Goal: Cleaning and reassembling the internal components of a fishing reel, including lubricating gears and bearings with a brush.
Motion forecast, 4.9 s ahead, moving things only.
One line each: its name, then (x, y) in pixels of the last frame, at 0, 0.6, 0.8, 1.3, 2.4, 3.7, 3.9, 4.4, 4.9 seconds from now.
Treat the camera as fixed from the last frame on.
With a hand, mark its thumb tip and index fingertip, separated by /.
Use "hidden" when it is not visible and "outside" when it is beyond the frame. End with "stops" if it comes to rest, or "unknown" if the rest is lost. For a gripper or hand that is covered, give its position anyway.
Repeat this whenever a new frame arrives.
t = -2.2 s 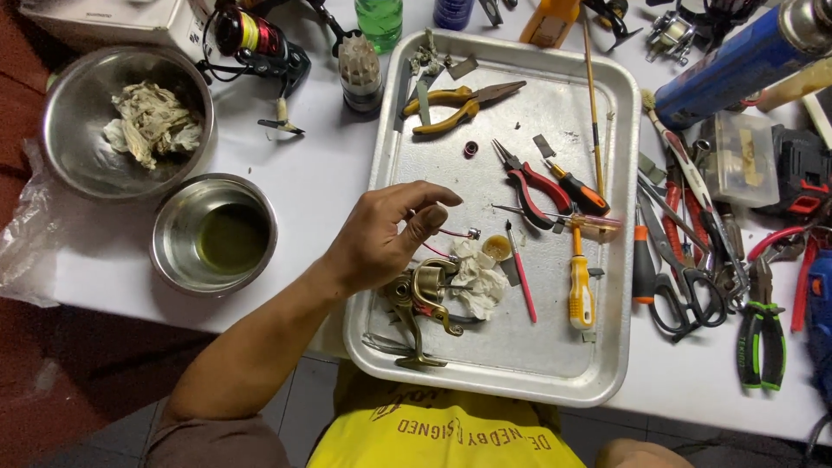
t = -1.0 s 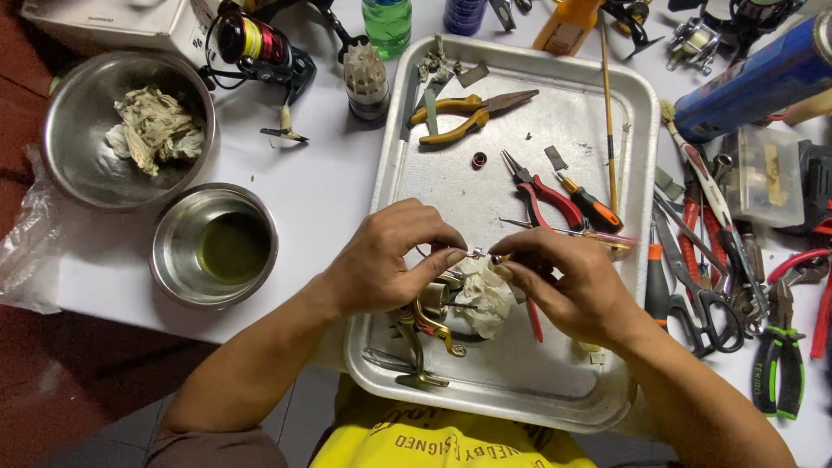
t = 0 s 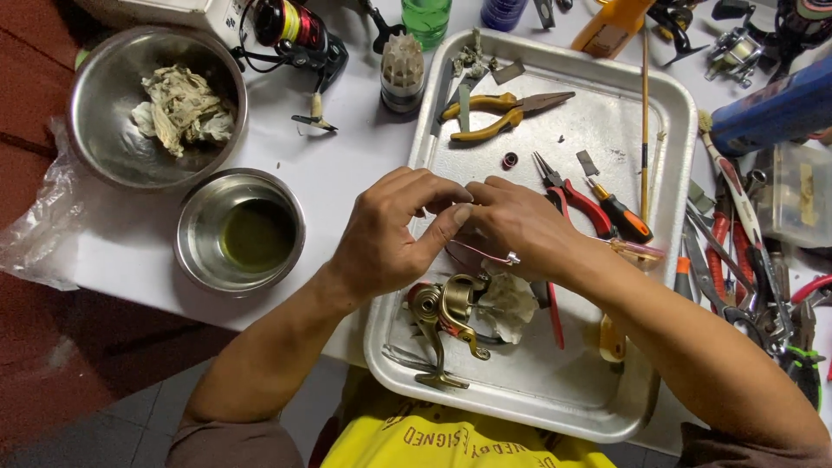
red bail wire with silver end: (476, 250) (478, 251) (482, 252) (485, 255) (489, 263) (476, 248) (476, 248) (479, 251) (481, 258)
left hand: (471, 206)/(472, 200) (473, 210)/(473, 204) (477, 217)/(478, 208) (513, 274)/(504, 247) (506, 272)/(500, 260) (495, 260)/(503, 253) (495, 262)/(503, 255) (497, 262)/(505, 255) (501, 269)/(507, 262)
right hand: (473, 243)/(473, 234) (476, 257)/(467, 228) (486, 259)/(476, 230) (529, 262)/(527, 255) (520, 261)/(514, 249) (534, 289)/(517, 266) (534, 291)/(518, 268) stops

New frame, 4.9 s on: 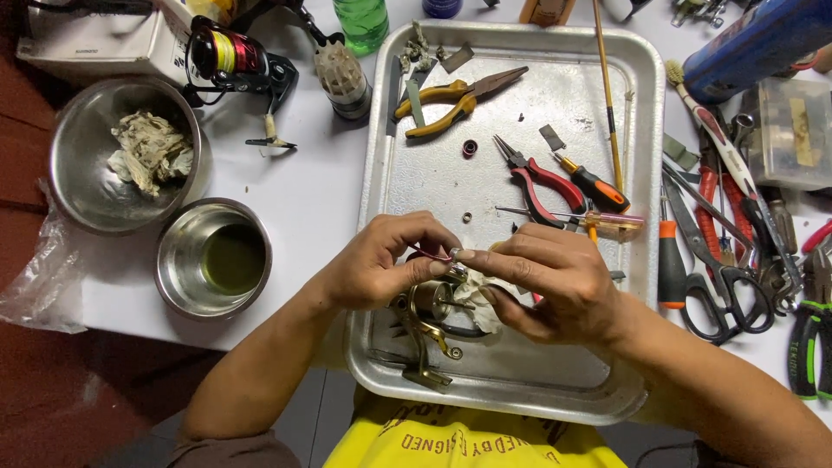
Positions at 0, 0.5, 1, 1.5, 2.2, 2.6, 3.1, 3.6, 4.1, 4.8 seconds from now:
right hand: (484, 286)/(459, 258) (502, 284)/(470, 256) (502, 256)/(476, 243) (496, 273)/(465, 258) (492, 289)/(464, 264) (488, 287)/(462, 264) (493, 289)/(464, 264) (488, 298)/(461, 266) (485, 308)/(463, 264) (479, 298)/(465, 261)

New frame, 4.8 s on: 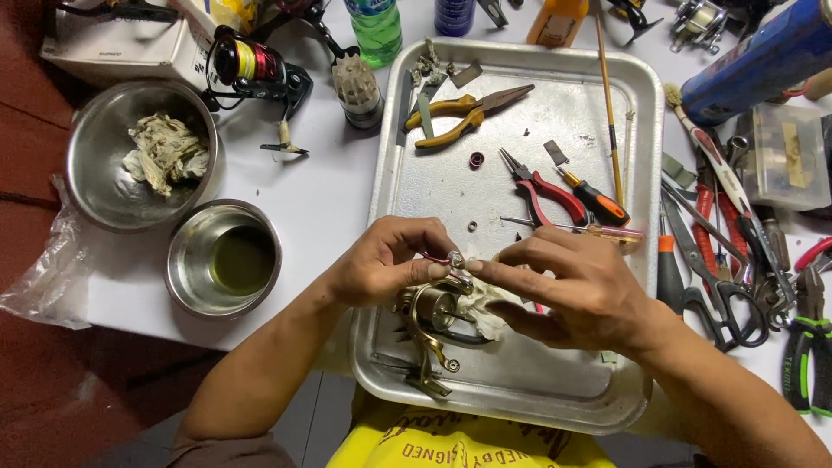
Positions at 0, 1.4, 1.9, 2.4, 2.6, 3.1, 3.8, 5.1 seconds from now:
small metal roller ring: (472, 226) (472, 226) (472, 226) (472, 226) (472, 226) (472, 238) (472, 258) (471, 265)
crumpled white tissue: (485, 309) (485, 309) (485, 309) (478, 326) (473, 329) (482, 321) stops
left hand: (445, 269)/(456, 263) (446, 273)/(460, 267) (445, 276)/(457, 267) (444, 281)/(453, 272) (443, 279)/(455, 269) (448, 278)/(460, 269) (456, 276)/(468, 268) (462, 266)/(471, 271)
right hand: (486, 303)/(475, 266) (484, 317)/(470, 262) (496, 278)/(504, 263) (487, 316)/(486, 312) (487, 335)/(484, 315) (476, 238)/(484, 232) (478, 266)/(475, 256) (477, 273)/(483, 272)

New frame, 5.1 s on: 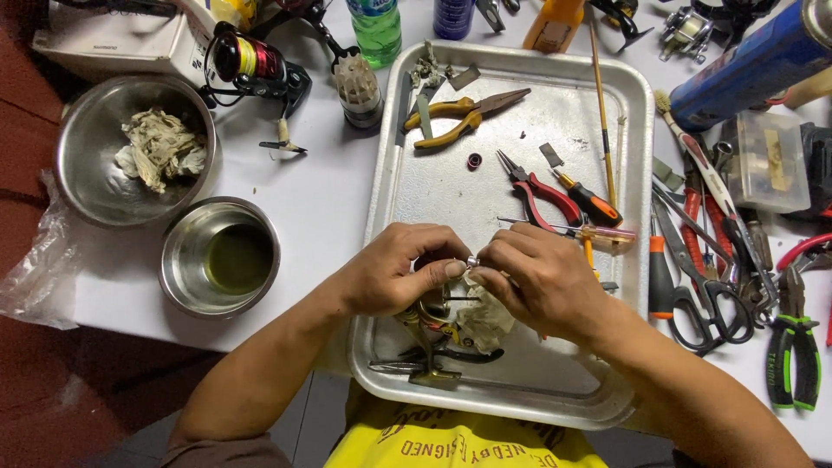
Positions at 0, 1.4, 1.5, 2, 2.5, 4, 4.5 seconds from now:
gold fishing reel body: (433, 333) (433, 333) (433, 333) (433, 333) (434, 323) (430, 317) (445, 311)
left hand: (465, 262)/(473, 267) (466, 275)/(475, 240) (465, 278)/(475, 242) (472, 274)/(488, 251) (465, 265)/(476, 244) (465, 269)/(472, 252) (462, 283)/(465, 273)
right hand: (479, 269)/(484, 269) (484, 261)/(485, 273) (483, 255)/(489, 278) (497, 255)/(505, 266) (470, 360)/(471, 353) (458, 328)/(478, 335) (469, 318)/(478, 316)

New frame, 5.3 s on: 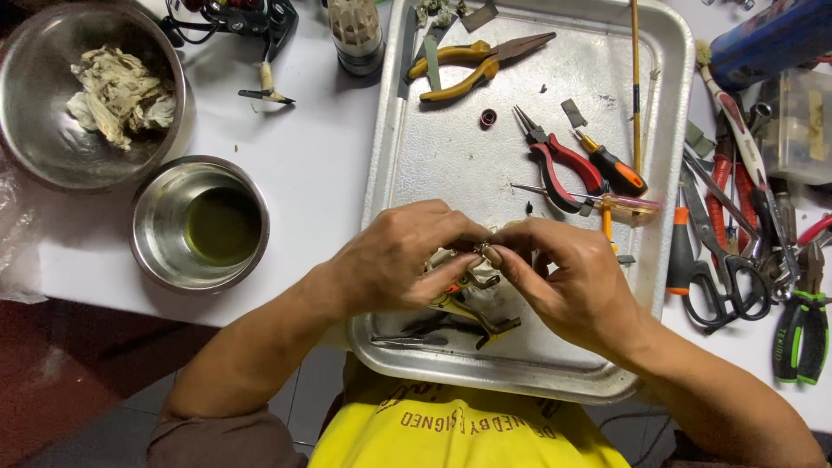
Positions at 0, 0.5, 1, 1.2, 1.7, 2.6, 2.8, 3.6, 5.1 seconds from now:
gold fishing reel body: (462, 296) (464, 304) (466, 301) (466, 299) (465, 300) (472, 309) (474, 309) (460, 299) (463, 290)
red bail wire with silver end: (462, 250) (467, 244) (472, 238) (471, 235) (470, 233) (477, 243) (479, 245) (465, 235) (462, 251)
tiny dark screw: (542, 88) (542, 88) (542, 88) (542, 88) (542, 88) (542, 88) (542, 88) hidden (479, 252)
left hand: (480, 258)/(486, 244) (480, 276)/(483, 266) (473, 267)/(477, 259) (467, 269)/(474, 263) (468, 274)/(473, 276) (478, 285)/(505, 279) (479, 283)/(489, 273) (468, 276)/(473, 264) (469, 273)/(472, 244)
right hand: (499, 251)/(491, 246) (498, 268)/(497, 269) (491, 283)/(491, 284) (492, 276)/(487, 277) (492, 274)/(486, 273) (488, 274)/(508, 263) (543, 234)/(551, 220) (539, 91)/(557, 81) (485, 260)/(489, 247)

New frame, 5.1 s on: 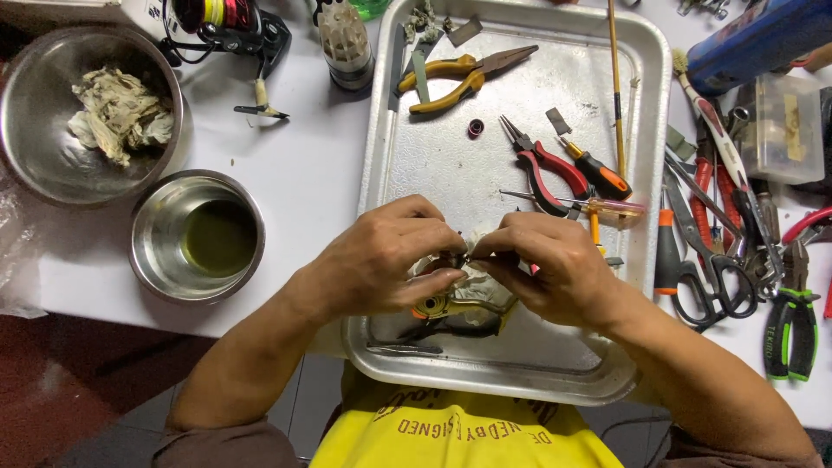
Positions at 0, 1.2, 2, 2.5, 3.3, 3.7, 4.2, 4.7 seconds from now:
yellow screwdriver: (595, 234) (595, 234) (595, 234) (595, 234) (597, 270) (585, 269) (582, 266) (574, 273)
left hand: (460, 277)/(462, 249) (470, 257)/(471, 236) stops
right hand: (475, 264)/(478, 251) (490, 241)/(488, 248) (598, 156)/(619, 142) (580, 243)/(609, 211) (586, 289)/(600, 258) (567, 284)/(581, 257) (570, 273)/(580, 251) (562, 292)/(579, 271)

